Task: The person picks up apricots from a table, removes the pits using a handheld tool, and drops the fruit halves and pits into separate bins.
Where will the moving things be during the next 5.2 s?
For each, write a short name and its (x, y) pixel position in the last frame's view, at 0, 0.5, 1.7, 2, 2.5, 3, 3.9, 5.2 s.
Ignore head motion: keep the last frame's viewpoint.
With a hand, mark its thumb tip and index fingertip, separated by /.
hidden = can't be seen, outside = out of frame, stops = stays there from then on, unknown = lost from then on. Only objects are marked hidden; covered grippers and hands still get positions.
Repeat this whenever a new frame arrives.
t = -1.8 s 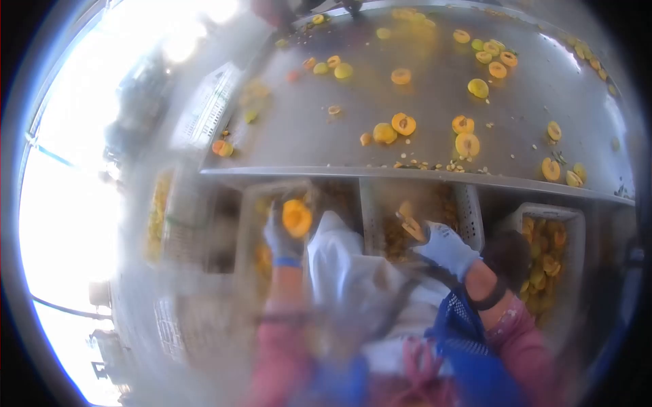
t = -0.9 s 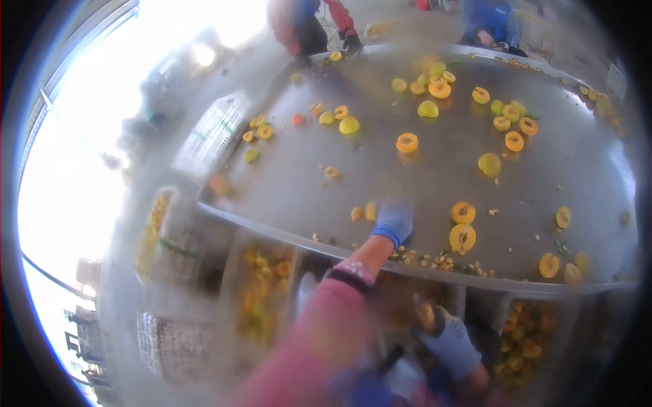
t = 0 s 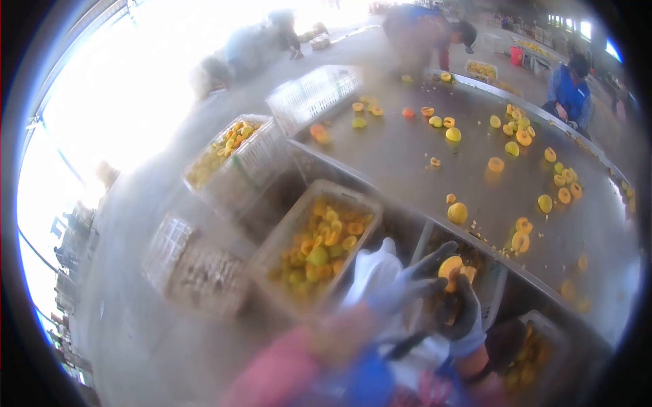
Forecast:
wooden-handled pitting tool: (467, 277) (467, 279) (451, 285) (456, 287) (469, 288) (467, 291) (479, 278) (455, 283)
orange apricot half: (450, 271) (440, 250) (467, 263) (471, 266) (485, 265) (483, 273) hidden hidden
yellow apricot half: (457, 213) (457, 213) (457, 213) (457, 213) (457, 213) (457, 213) (456, 208) (449, 258)
left hand: (447, 278)/(451, 250) (435, 249)/(443, 236) (457, 255)/(459, 247) (465, 257)/(465, 246) (479, 254)/(480, 245) (478, 268)/(481, 263) (469, 217)/(465, 198) (456, 256)/(455, 244)
right hand: (465, 277)/(448, 282) (456, 293)/(467, 283) (438, 305)/(438, 302) (441, 306)/(440, 304) (458, 303)/(451, 302) (457, 306)/(450, 306) (473, 288)/(480, 284) (438, 298)/(437, 292)

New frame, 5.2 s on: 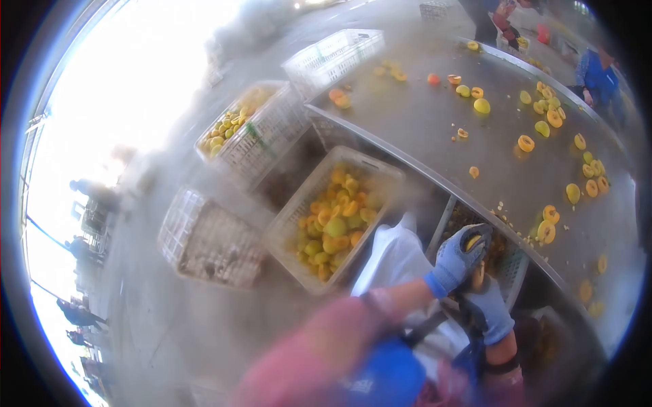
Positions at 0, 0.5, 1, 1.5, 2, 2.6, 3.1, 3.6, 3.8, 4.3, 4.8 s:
wooden-handled pitting tool: (478, 275) (473, 273) (475, 265) (469, 254) (465, 254) (470, 262) (489, 275) (551, 284) (559, 276) (491, 265) (477, 271)
yellow apricot half: (473, 242) (468, 241) (467, 233) (468, 233) (465, 230) (487, 241) hidden hidden hidden hidden hidden
orange apricot half: (546, 232) (546, 232) (546, 232) (546, 232) (546, 232) (546, 232) (546, 232) (553, 238) (555, 229) (483, 245) (484, 247)
left hand: (482, 243)/(483, 229) (479, 242)/(480, 233) (477, 231)/(479, 221) (465, 219)/(468, 213) (463, 215)/(467, 208) (487, 227)/(495, 226) (412, 174)/(409, 160) (555, 242)/(553, 224) (565, 230)/(563, 222) (491, 226)/(498, 228) (485, 239)/(487, 227)
right hand: (458, 290)/(458, 282) (457, 285)/(460, 276) (453, 280)/(460, 265) (452, 269)/(459, 255) (443, 269)/(448, 247) (453, 275)/(457, 276) (487, 287)/(493, 285) (545, 287)/(549, 286) (554, 274)/(553, 271) (485, 280)/(497, 272) (464, 278)/(466, 275)

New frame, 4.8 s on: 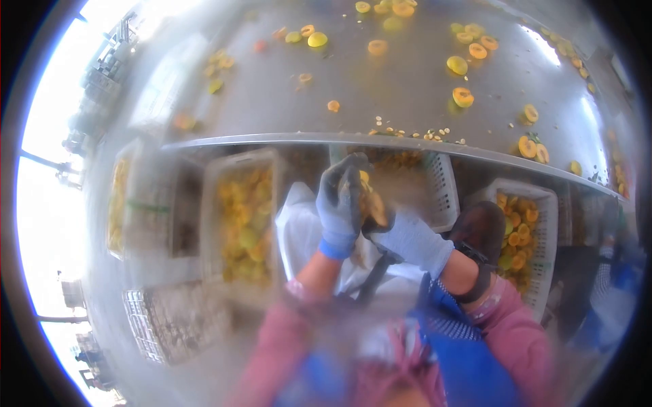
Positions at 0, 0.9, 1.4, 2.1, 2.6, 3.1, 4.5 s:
wooden-handled pitting tool: (376, 209) (378, 221) (403, 206) (488, 162) (412, 166) (381, 181) (370, 222)
orange apricot half: (364, 183) (376, 189) hidden hidden hidden hidden hidden
orange apricot half: (463, 97) (463, 97) (463, 97) (473, 108) (393, 150) (356, 165) (359, 178)
left hand: (353, 178)/(352, 162) (374, 170)/(384, 167) (260, 177)/(257, 170) (482, 109)/(475, 96) (390, 125)/(402, 118) (347, 140)/(361, 131) (360, 179)/(350, 161)
right hand: (364, 227)/(367, 219) (377, 244)/(366, 243) (408, 215)/(411, 207) (485, 170)/(490, 162) (418, 187)/(426, 161) (388, 202)/(395, 174) (361, 253)/(360, 245)

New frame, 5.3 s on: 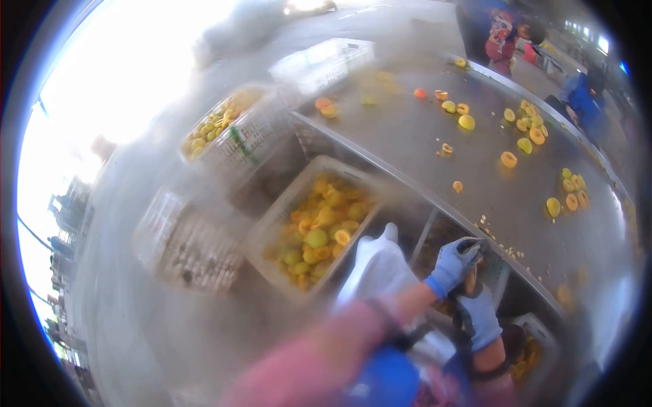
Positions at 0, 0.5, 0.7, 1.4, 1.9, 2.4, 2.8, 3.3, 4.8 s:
wooden-handled pitting tool: (471, 280) (465, 280) (466, 277) (467, 272) (465, 276) (473, 274) (486, 281) (543, 265) (505, 258)
orange apricot half: (474, 254) (481, 261) (486, 257) (484, 253) (492, 259) (480, 242) hidden hidden hidden
orange apricot half: (508, 159) (508, 159) (508, 159) (508, 159) (508, 159) (508, 159) (508, 159) (512, 162) (516, 239)
left hand: (477, 249)/(479, 241) (483, 247)/(485, 241) (486, 245)/(489, 239) (481, 235)/(484, 233) (494, 245)/(497, 245) (476, 219)/(487, 221) (391, 169)/(390, 160) (511, 161)/(507, 145) (517, 227)/(516, 218)
right hand: (452, 292)/(455, 283) (451, 291)/(456, 278) (456, 289)/(453, 283) (461, 284)/(466, 278) (456, 290)/(461, 276) (464, 296)/(463, 287) (484, 292)/(490, 290) (537, 267)/(540, 261) (500, 275)/(514, 260)

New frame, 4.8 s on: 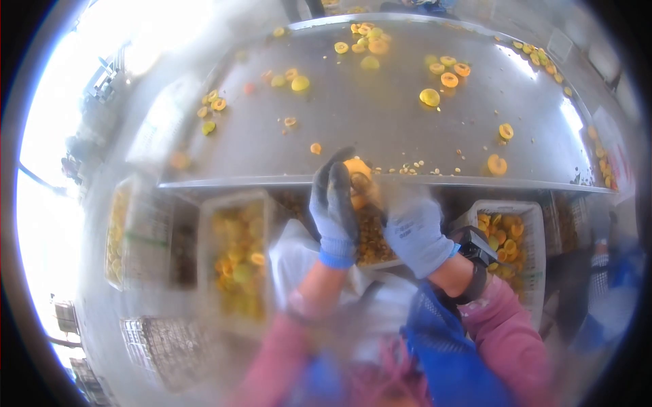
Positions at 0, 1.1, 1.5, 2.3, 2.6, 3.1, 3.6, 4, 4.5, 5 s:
wooden-handled pitting tool: (375, 195) (367, 232) (356, 228) (358, 223) (358, 237) (365, 239) (376, 216) (434, 176) (475, 159) (413, 168)
orange apricot half: (356, 179) (355, 206) (341, 192) (343, 186) (360, 209) (366, 219) (270, 208) hidden hidden hidden
yellow-green apricot half: (430, 98) (430, 98) (430, 98) (430, 98) (430, 98) (430, 98) (430, 98) (430, 98) (421, 98) (394, 152)
left hand: (344, 169)/(346, 157) (336, 209)/(332, 193) (337, 195)/(334, 182) (339, 194)/(328, 177) (341, 206)/(341, 189) (371, 199)/(374, 194) (273, 179)/(277, 173) (365, 117)/(366, 108) (426, 89)/(425, 87) (390, 125)/(406, 125)
right hand: (383, 214)/(386, 191) (364, 248)/(368, 225) (347, 259)/(347, 240) (344, 247)/(339, 224) (353, 262)/(348, 251) (359, 255)/(357, 250) (386, 234)/(387, 220) (441, 188)/(443, 178) (467, 164)/(473, 154) (422, 186)/(425, 166)

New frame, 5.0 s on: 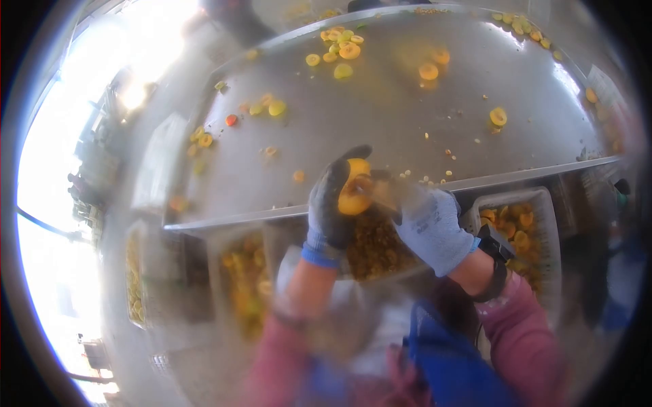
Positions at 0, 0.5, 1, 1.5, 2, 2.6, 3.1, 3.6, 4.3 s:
wooden-handled pitting tool: (383, 195) (353, 263) (347, 282) (389, 254) (391, 146) (391, 143) (269, 206) (287, 232) (318, 255)
yellow-green apricot half: (354, 187) (320, 237) (334, 247) (220, 273) hidden hidden hidden hidden hidden
yellow-green apricot half: (276, 108) (276, 108) (276, 108) (276, 108) (276, 108) (278, 103) (248, 213) (256, 250) (290, 227)
left hand: (338, 163)/(364, 153) (323, 235)/(327, 212) (340, 248)/(340, 225) (220, 275)/(215, 266) (257, 135)/(251, 128) (266, 95)/(282, 94) (235, 200)/(242, 176) (224, 240)/(249, 209) (295, 226)/(289, 212)
right hand: (396, 214)/(397, 191) (346, 294)/(341, 273) (350, 304)/(345, 292) (395, 264)/(403, 248) (388, 159)/(390, 145) (389, 154)/(393, 140) (291, 213)/(282, 194) (312, 246)/(299, 225) (314, 282)/(310, 269)

